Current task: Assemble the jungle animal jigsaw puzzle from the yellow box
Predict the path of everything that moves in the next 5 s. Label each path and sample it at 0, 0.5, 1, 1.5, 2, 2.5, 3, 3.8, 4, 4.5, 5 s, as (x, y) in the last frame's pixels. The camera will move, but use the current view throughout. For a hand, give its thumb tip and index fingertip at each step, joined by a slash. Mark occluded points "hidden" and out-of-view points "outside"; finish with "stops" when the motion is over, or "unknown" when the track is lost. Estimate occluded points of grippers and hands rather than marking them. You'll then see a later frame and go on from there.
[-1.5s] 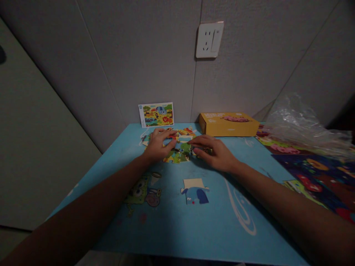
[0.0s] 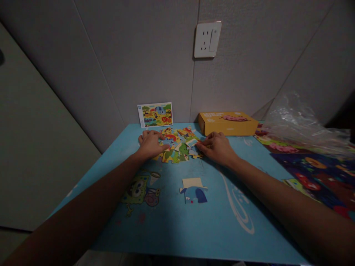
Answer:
elephant head puzzle piece with cream edge: (194, 190) (194, 190) (194, 190) (194, 190) (192, 179) (187, 176) (190, 175) stops
blue and yellow elephant front legs puzzle piece: hidden (179, 143) (180, 145) (198, 160) (203, 165) (199, 190) (197, 193) (208, 203) (207, 203) (203, 205) (199, 205)
left hand: (169, 146)/(165, 141) (174, 139)/(172, 136) (175, 140)/(175, 140) (194, 181)/(192, 151) (189, 191)/(197, 156) (184, 193)/(185, 171) (184, 186)/(186, 172) (185, 191)/(184, 171) stops
right hand: (198, 144)/(199, 147) (190, 154)/(181, 145) (192, 154)/(182, 147) (196, 151)/(197, 148) (202, 156)/(204, 153) (200, 186)/(195, 177) (202, 179)/(195, 177) (202, 188)/(207, 184) (202, 190)/(209, 186) (201, 189)/(210, 187) (199, 189)/(209, 186)

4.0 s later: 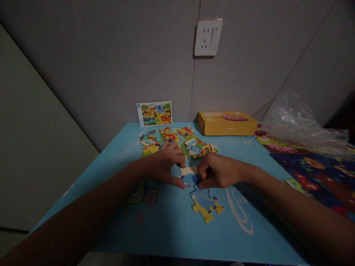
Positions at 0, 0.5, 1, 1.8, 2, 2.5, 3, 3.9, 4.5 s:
blue and yellow elephant front legs puzzle piece: (206, 203) (202, 205) (198, 205) (198, 204) (197, 203) (197, 203) (197, 203) (195, 205) (194, 206)
left hand: (185, 191)/(183, 170) (185, 191)/(180, 171) (186, 192)/(182, 171) (185, 192)/(181, 171) (185, 194)/(180, 171) (186, 191)/(181, 171) (185, 188)/(183, 171) (184, 190)/(187, 175) (184, 191)/(186, 177)

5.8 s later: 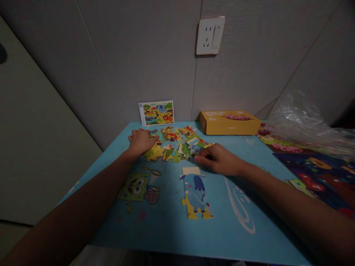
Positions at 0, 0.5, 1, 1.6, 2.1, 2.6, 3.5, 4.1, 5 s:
cream, blue and red puzzle piece: hidden hidden hidden hidden hidden (147, 130) (143, 134) (147, 128) (161, 136)
left hand: (158, 136)/(151, 133) (158, 139)/(157, 137) (155, 134)/(154, 130) (156, 136)/(149, 136) unknown

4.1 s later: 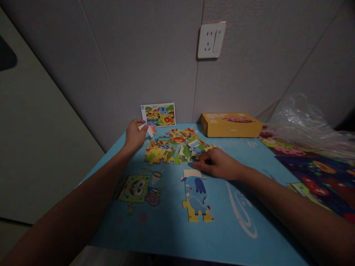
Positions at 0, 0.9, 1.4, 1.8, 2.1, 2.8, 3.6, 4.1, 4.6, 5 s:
cream, blue and red puzzle piece: (149, 129) (162, 138) (172, 142) (190, 153) (191, 154) (167, 137) (173, 143) (173, 143) hidden hidden
yellow and blue puzzle piece with purple animal: hidden hidden hidden hidden hidden hidden (157, 142) (161, 143) (166, 144) (166, 144)
left hand: (148, 127)/(146, 123) (160, 133)/(159, 125) (171, 136)/(170, 130) (186, 156)/(189, 145) (187, 164)/(189, 145) (171, 142)/(164, 135) (159, 142)/(157, 141) unknown

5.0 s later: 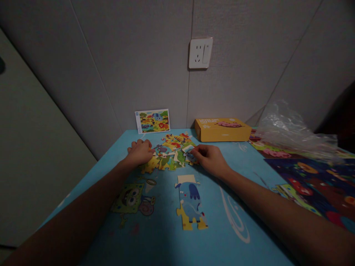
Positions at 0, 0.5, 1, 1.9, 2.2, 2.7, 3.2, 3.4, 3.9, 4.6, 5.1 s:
orange and red lion puzzle piece: hidden hidden hidden hidden hidden (194, 150) (186, 147) (193, 155) (202, 171) (203, 169) (204, 168)
yellow striped puzzle piece: hidden hidden hidden hidden hidden hidden hidden hidden (193, 167) (193, 164) (197, 160)
orange and yellow puzzle piece: hidden hidden hidden hidden hidden hidden hidden (176, 142) (167, 139) stops
left hand: (154, 150)/(150, 148) (152, 149)/(147, 148) (171, 161)/(177, 141) (169, 153)/(164, 143) (176, 166)/(180, 143) (166, 147)/(164, 141) (177, 161)/(179, 142) (175, 155)/(175, 142) (171, 149)/(168, 138) stops
right hand: (192, 151)/(195, 159) (196, 148)/(196, 147) (192, 153)/(194, 147) (189, 163)/(189, 150) (187, 161)/(188, 144) (190, 160)/(191, 145) (188, 157)/(189, 138) (189, 161)/(191, 140) (197, 154)/(197, 143) (196, 169)/(190, 152) (200, 159)/(196, 144)

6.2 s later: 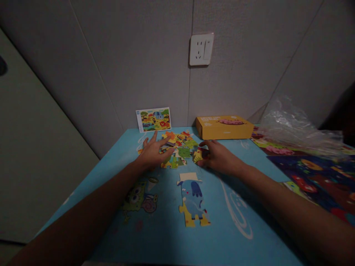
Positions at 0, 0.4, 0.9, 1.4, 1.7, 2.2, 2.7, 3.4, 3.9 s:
yellow striped puzzle piece: (197, 155) (189, 148) hidden hidden hidden hidden hidden hidden hidden
orange and yellow puzzle piece: (170, 137) (174, 138) (186, 150) (194, 149) (194, 148) hidden hidden hidden hidden
blue elephant rear puzzle piece: hidden hidden hidden (166, 144) (166, 145) (179, 150) (207, 194) (217, 209) (217, 209)
left hand: (172, 149)/(170, 137) (174, 152)/(174, 138) (182, 170)/(185, 146) (172, 153)/(162, 131) (169, 152)/(164, 134) (180, 162)/(178, 133) (186, 202)/(201, 165) (187, 197)/(201, 206) (187, 194)/(202, 208)
right hand: (198, 162)/(199, 147) (191, 154)/(191, 141) (184, 161)/(183, 141) (192, 156)/(192, 148) (191, 156)/(192, 149) (188, 150)/(188, 142) (203, 186)/(209, 185) (214, 205)/(222, 197) (213, 204)/(219, 198)

